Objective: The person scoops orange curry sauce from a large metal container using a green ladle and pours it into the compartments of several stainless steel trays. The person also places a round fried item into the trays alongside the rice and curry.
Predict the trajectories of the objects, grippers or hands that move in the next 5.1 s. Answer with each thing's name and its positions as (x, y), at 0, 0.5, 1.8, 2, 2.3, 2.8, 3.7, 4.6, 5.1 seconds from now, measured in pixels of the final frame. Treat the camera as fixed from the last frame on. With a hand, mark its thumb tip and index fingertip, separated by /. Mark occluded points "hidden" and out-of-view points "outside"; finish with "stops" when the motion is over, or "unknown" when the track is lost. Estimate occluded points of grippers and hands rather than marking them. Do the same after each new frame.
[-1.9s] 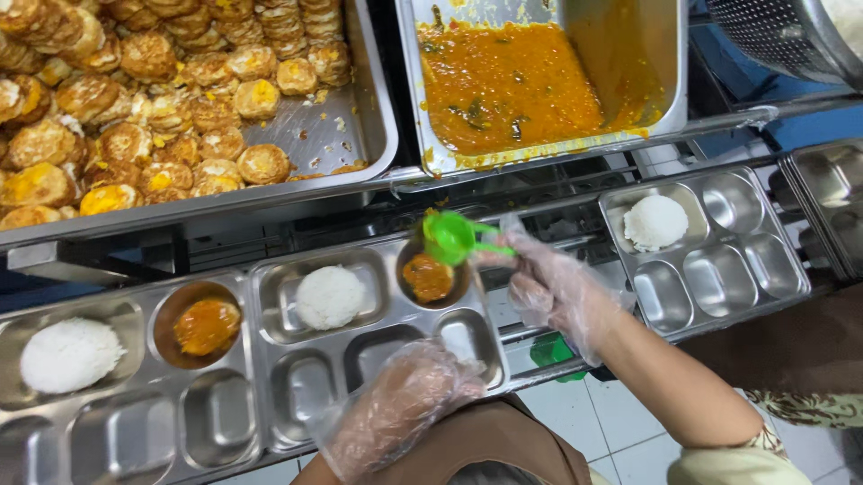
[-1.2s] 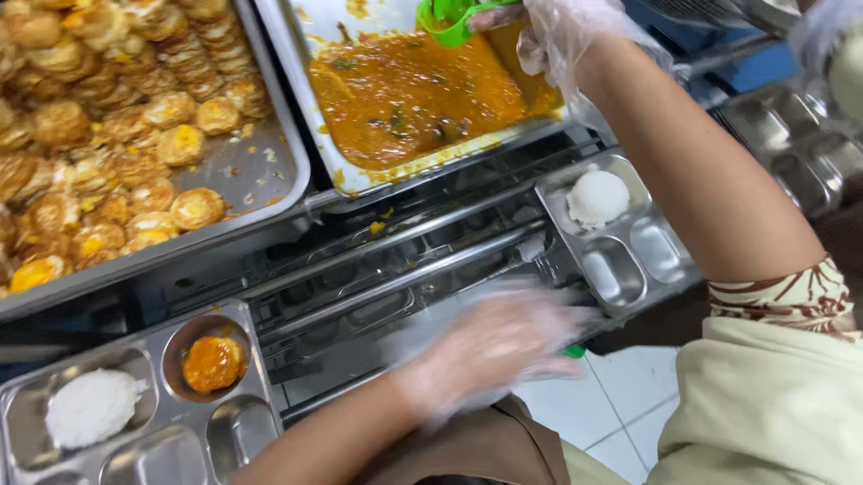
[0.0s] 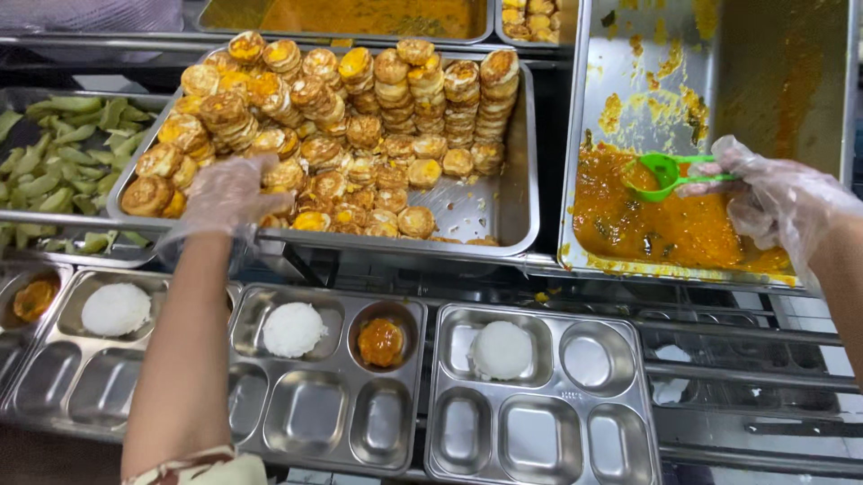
green plastic ladle: (663, 176) (696, 188) (602, 333) (613, 332) (613, 339) (607, 337) (619, 198) (644, 197) (684, 186)
steel compartment tray: (542, 397) (542, 397) (542, 397) (542, 397) (529, 381) (518, 384) (359, 369) stops
steel compartment tray: hidden (831, 394) (831, 394) (831, 394) (831, 394) (831, 394) (831, 394) (636, 410) (567, 397)
left hand: (288, 203)/(269, 166) (290, 187)/(284, 164) (523, 406)/(541, 372) (544, 434)/(554, 403) (573, 460)/(594, 438) (589, 468)/(592, 447) (621, 476)/(628, 452) (578, 479)/(536, 461) (273, 220)/(259, 194)
right hand: (722, 154)/(701, 177) (765, 161)/(745, 199) (624, 370)/(616, 348) (618, 372)/(622, 354) (620, 392)/(612, 367) (651, 341)/(635, 347) (629, 170)/(637, 190) (654, 171)/(661, 194) (732, 178)/(714, 186)

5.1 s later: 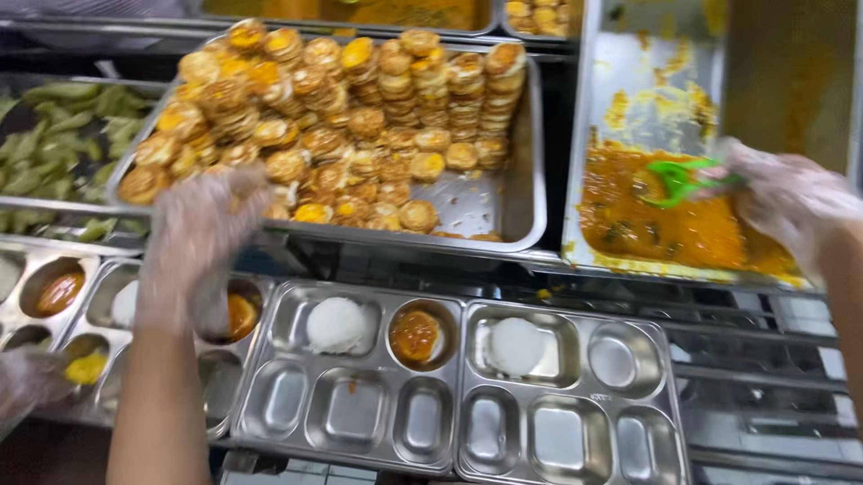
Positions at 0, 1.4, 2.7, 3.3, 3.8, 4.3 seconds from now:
green plastic ladle: (677, 182) (708, 257) (637, 345) (618, 344) (680, 174) (619, 187)
steel compartment tray: (566, 397) (566, 397) (555, 376) (549, 375) (366, 363) (306, 370)
round fried egg: hidden hidden (603, 338) (603, 338) (431, 328) (378, 331)
right hand: (724, 173)/(706, 181) (786, 237)/(757, 262) (651, 383)/(650, 366) (665, 343)/(645, 352) (766, 163)/(720, 185) (632, 173)/(635, 185)

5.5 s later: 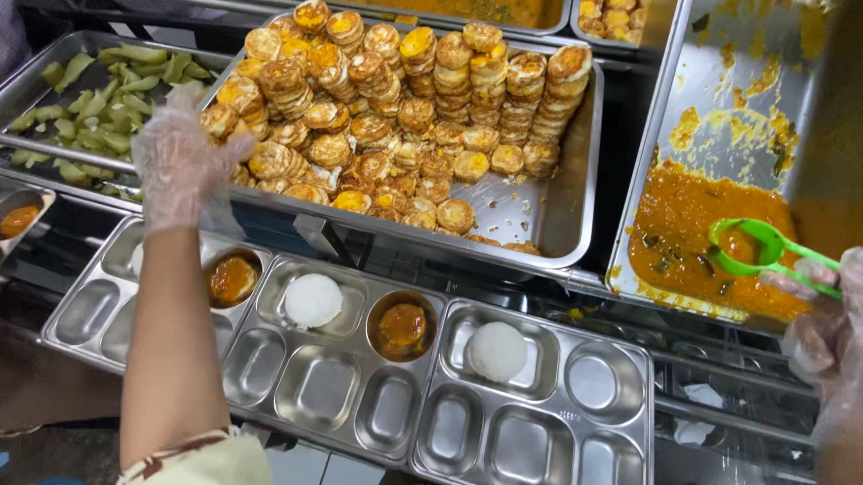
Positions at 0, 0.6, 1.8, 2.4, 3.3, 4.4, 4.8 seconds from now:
green plastic ladle: (758, 249) (742, 241) (631, 350) (622, 357) (699, 228) (770, 266) (764, 253)
steel compartment tray: (535, 407) (535, 407) (542, 397) (541, 399) (331, 343) stops
left hand: (259, 146)/(206, 122) (278, 175)/(268, 154) (570, 472)/(588, 444) outside/(595, 462) outside (436, 356)/(440, 341) (263, 146)/(233, 110)
right hand: (843, 273)/(822, 300) (853, 231)/(790, 255) (640, 402)/(634, 383) (690, 367)/(662, 381) (713, 200)/(718, 221) (856, 247)/(800, 269) outside/(815, 294)

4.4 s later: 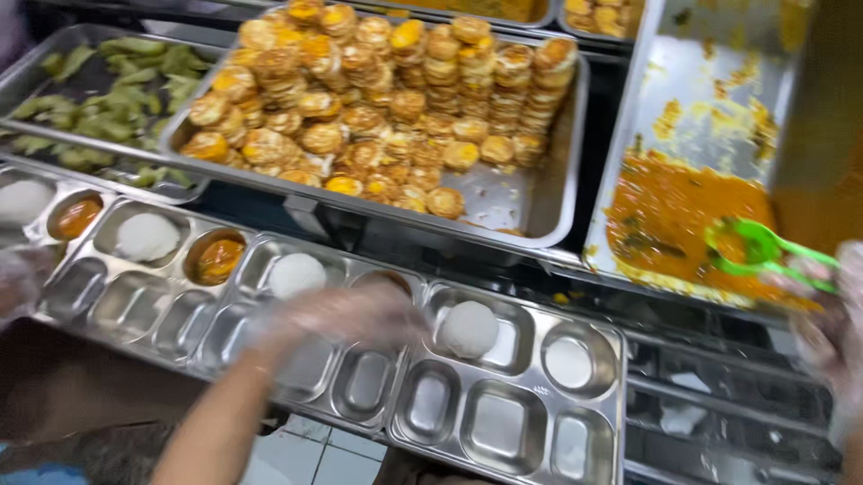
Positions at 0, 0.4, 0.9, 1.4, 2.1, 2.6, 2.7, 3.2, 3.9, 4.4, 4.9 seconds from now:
green plastic ladle: (752, 249) (747, 238) (762, 216) (724, 240) (607, 342) (611, 351) (619, 343) (747, 247) (727, 201) (692, 204) (766, 224)
steel compartment tray: (510, 388) (510, 388) (510, 388) (510, 388) (510, 388) (516, 383) (517, 385) (503, 377) (441, 342) stops
steel compartment tray: hidden hidden hidden hidden hidden outside outside outside (862, 457) (730, 436) (652, 400)
round fried egg: hidden hidden (296, 101) (588, 346) (583, 352) (583, 352) (583, 352) (574, 345) (502, 324) stops
left hand: (427, 335)/(432, 323) (262, 134)/(233, 98) (306, 108)/(299, 97) (591, 339)/(611, 321) (495, 400)/(503, 381) (568, 479)/(599, 455) (548, 466)/(589, 459) (551, 467)/(561, 455) outside outside/(586, 471) (339, 151)/(329, 121)
right hand: (833, 229)/(781, 253) (857, 255)/(795, 277) outside/(805, 234) (844, 244)/(788, 282) (629, 396)/(622, 372) (643, 392)/(630, 379) (662, 375)/(647, 365) (862, 290)/(818, 302) (771, 166)/(760, 193) (736, 184)/(718, 212) (785, 177)/(770, 204)

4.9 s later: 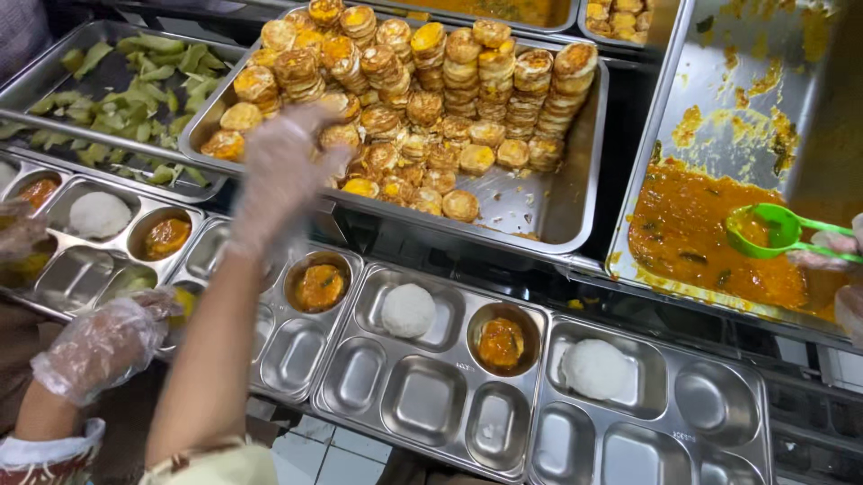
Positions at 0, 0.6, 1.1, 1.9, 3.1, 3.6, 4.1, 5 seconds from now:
green plastic ladle: (773, 232) (776, 235) (792, 203) (792, 351) (756, 366) (762, 357) outside (802, 190)
steel compartment tray: (647, 420) (647, 420) (647, 420) (647, 420) (662, 388) (658, 391) (552, 376) (459, 354)
steel compartment tray: hidden hidden hidden hidden outside outside outside (798, 432)
round fried egg: hidden hidden (386, 131) (699, 363) (699, 363) (699, 363) (598, 347) (522, 330)
left hand: (346, 156)/(336, 126) (281, 147)/(253, 104) (418, 164)/(425, 129) (608, 373)/(650, 362) (601, 465)/(624, 438) outside (543, 428)/(534, 422) outside
right hand: (792, 185)/(777, 212) outside/(850, 257) outside/(851, 219) outside/(843, 389) (774, 411)/(765, 392) (825, 387)/(780, 383) outside (810, 224)/(786, 237)

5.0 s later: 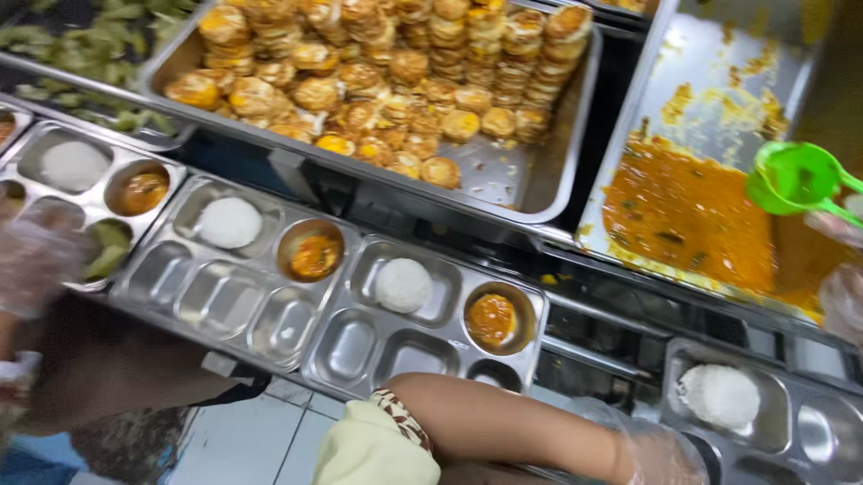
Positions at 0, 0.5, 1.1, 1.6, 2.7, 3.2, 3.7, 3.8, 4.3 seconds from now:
green plastic ladle: (798, 181) (758, 210) (793, 251) (830, 184) (693, 162) (701, 164) (616, 280) (583, 297) (564, 300)
steel compartment tray: (766, 424) (629, 374) (629, 374) (629, 374) (517, 347) (451, 337) (459, 332) (462, 333) (469, 338)
round fried egg: hidden hidden hidden (471, 221) (531, 305) stops
left hand: outside/(662, 483) (488, 322)/(485, 318) (226, 65)/(222, 58) (476, 235)/(492, 196) (489, 405)/(499, 392) (424, 397)/(435, 377) (455, 394)/(473, 370) (458, 398)/(476, 371) (458, 409)/(470, 383)
right hand: (803, 218)/(776, 230) (713, 244)/(688, 254) (715, 205)/(684, 216) outside (702, 144)/(723, 160) (771, 185)/(747, 176) (703, 279)/(663, 306) (649, 309)/(618, 321) (568, 344)/(566, 327)

